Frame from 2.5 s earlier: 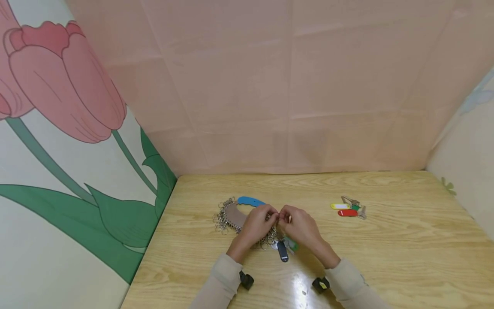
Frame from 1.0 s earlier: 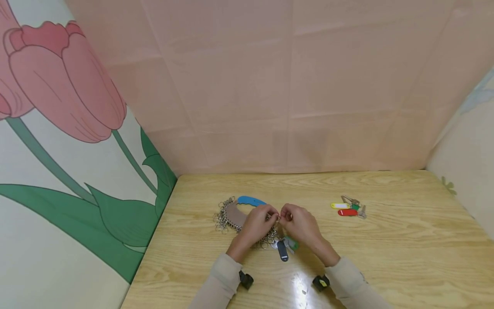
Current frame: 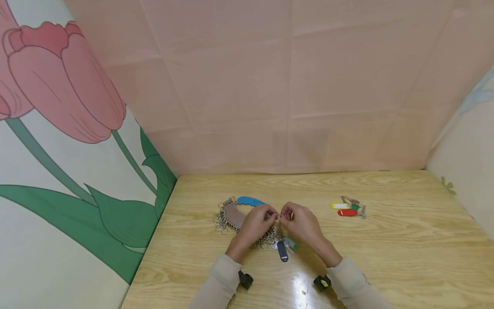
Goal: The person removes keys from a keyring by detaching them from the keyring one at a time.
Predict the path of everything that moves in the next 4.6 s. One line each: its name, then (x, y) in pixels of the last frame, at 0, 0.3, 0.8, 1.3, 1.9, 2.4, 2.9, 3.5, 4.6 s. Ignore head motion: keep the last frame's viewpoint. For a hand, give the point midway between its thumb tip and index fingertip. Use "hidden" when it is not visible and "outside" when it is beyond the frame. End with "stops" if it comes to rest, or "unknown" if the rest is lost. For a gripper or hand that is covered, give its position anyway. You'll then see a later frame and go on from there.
key with red tag: hidden (281, 221) (283, 220) (286, 219) (290, 217) (296, 215) (303, 214) (310, 213) (326, 210)
left hand: (286, 215) (285, 215) (283, 215) (281, 215) (278, 215) (277, 216) (275, 217) stops
right hand: (292, 219) (293, 218) (294, 216) (297, 214) (302, 211) (308, 210) (315, 209) (322, 207) (339, 204)

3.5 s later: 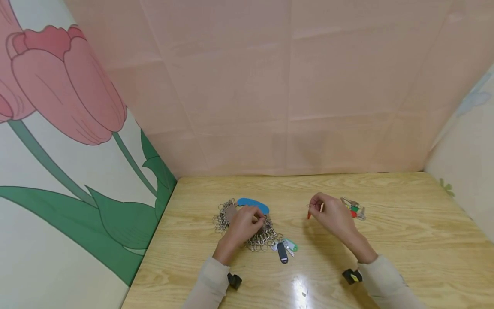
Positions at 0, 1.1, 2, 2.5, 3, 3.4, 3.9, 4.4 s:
key with red tag: (310, 215) (325, 212) (335, 213) (336, 212) (340, 209) stops
right hand: (321, 208) (338, 205) (348, 206) (352, 206) (355, 209) stops

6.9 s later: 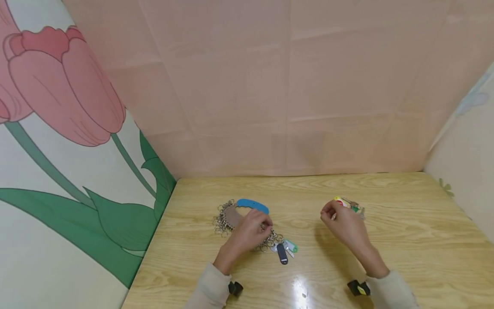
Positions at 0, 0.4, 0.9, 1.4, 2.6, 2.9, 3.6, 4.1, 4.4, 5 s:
left hand: (280, 228) (282, 228) (286, 231) (286, 234) (289, 240) (288, 241) (290, 239) (290, 235) (290, 232) (290, 231)
right hand: (333, 214) (324, 218) (313, 222) (303, 231) (292, 243) (292, 241) (293, 237) (293, 233) stops

